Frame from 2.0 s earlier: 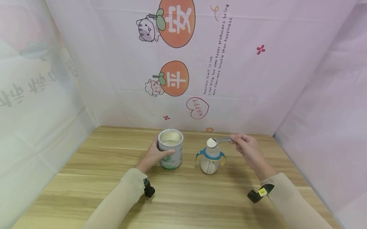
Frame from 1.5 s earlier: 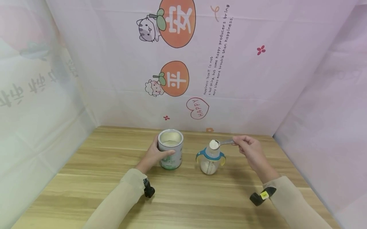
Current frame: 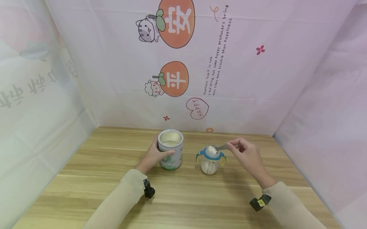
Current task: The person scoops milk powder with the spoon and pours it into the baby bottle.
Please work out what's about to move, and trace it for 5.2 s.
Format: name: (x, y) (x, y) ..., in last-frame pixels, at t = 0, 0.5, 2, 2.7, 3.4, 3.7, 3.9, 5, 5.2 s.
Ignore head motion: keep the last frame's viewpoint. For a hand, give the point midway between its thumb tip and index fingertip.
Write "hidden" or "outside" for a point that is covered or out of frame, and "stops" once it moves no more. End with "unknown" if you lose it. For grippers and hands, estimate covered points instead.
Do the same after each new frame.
metal measuring spoon: (220, 148) (219, 150) (220, 152) (220, 149) (222, 145) (222, 143) (221, 143) (200, 134) (195, 133)
right hand: (232, 146) (228, 150) (227, 157) (231, 150) (236, 142) (237, 140) (237, 141) (214, 129) (209, 128)

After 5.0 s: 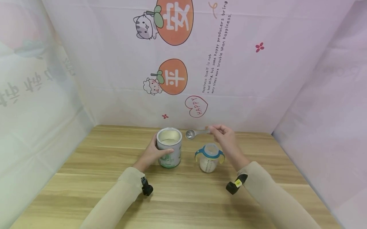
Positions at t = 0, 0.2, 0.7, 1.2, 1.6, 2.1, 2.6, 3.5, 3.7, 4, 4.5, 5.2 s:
metal measuring spoon: (198, 132) (193, 131) (182, 131) (176, 134) (175, 136) (173, 139) (170, 141) (169, 142) (169, 141) (170, 139) (173, 137) (175, 135)
right hand: (213, 128) (207, 126) (195, 125) (187, 127) (183, 131) (177, 135) (173, 139) (170, 141) (171, 139) (176, 135) (182, 132) (185, 130)

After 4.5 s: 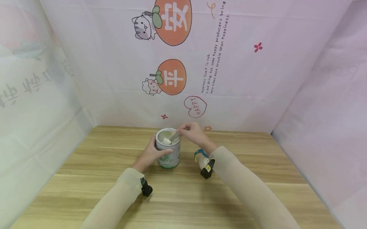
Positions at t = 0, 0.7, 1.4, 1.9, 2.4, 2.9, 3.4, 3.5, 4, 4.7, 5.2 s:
metal measuring spoon: (173, 137) (174, 136) (174, 136) (176, 135) (176, 132) (182, 130) (194, 130) (197, 130) (214, 134) (219, 140) (220, 143)
right hand: (181, 132) (184, 130) (185, 130) (187, 129) (189, 126) (195, 124) (208, 125) (211, 126) (227, 130) (233, 135) (232, 138)

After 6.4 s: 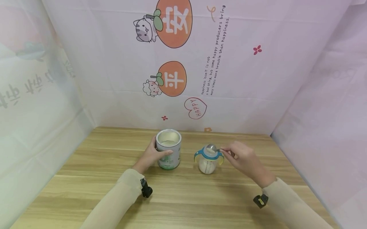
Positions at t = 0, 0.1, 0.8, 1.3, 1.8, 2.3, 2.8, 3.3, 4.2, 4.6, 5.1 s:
metal measuring spoon: (217, 149) (217, 150) (217, 151) (218, 149) (218, 146) (219, 144) (220, 142) (215, 139) (193, 133) (183, 131) (175, 134)
right hand: (225, 152) (224, 153) (224, 156) (226, 153) (229, 146) (232, 141) (234, 139) (228, 136) (207, 128) (197, 126) (187, 128)

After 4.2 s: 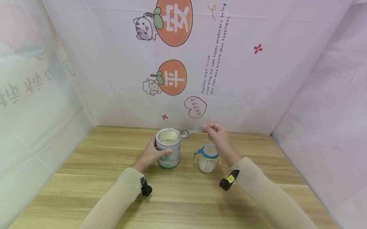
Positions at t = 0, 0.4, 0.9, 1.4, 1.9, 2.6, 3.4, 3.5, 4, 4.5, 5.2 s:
metal measuring spoon: (193, 132) (183, 130) (175, 133) (174, 135) (172, 136) (170, 140) (167, 140) (167, 141) (166, 142) (166, 141) (168, 139)
right hand: (207, 127) (197, 125) (187, 127) (183, 129) (179, 131) (175, 135) (170, 139) (170, 139) (169, 141) (170, 137) (175, 133)

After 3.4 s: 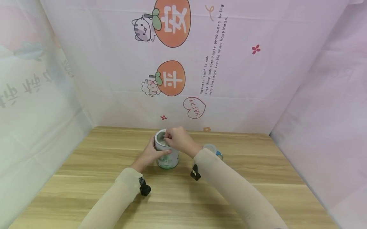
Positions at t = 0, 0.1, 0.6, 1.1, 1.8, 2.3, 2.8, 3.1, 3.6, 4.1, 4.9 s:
metal measuring spoon: (166, 141) (166, 142) (165, 142) (165, 141) (167, 140) (170, 138) (172, 136) (173, 136) (176, 134) (180, 132) (195, 134)
right hand: (169, 140) (169, 140) (168, 141) (169, 138) (174, 133) (180, 132) (185, 130) (186, 130) (188, 129) (193, 127) (207, 129)

